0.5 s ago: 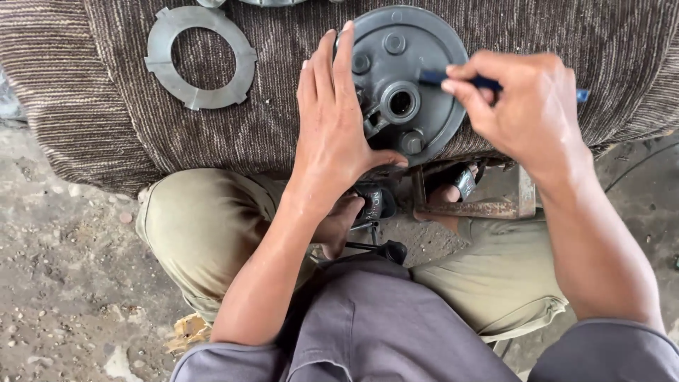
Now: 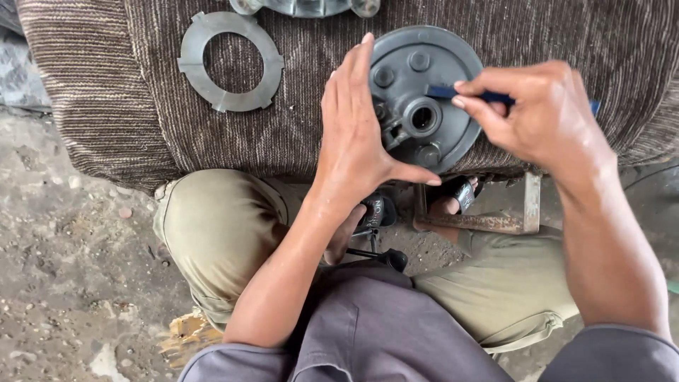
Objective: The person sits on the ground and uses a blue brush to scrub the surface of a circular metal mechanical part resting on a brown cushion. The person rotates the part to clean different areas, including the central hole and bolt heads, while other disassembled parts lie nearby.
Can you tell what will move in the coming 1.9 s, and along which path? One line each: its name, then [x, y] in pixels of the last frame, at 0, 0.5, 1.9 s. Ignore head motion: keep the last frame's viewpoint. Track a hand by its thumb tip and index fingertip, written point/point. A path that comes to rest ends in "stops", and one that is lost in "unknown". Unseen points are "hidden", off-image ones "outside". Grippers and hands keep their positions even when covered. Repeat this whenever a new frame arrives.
blue brush: [496, 98] [509, 106] [503, 93]
right hand: [464, 100]/[462, 86] [483, 112]/[481, 99] [477, 92]/[478, 83]

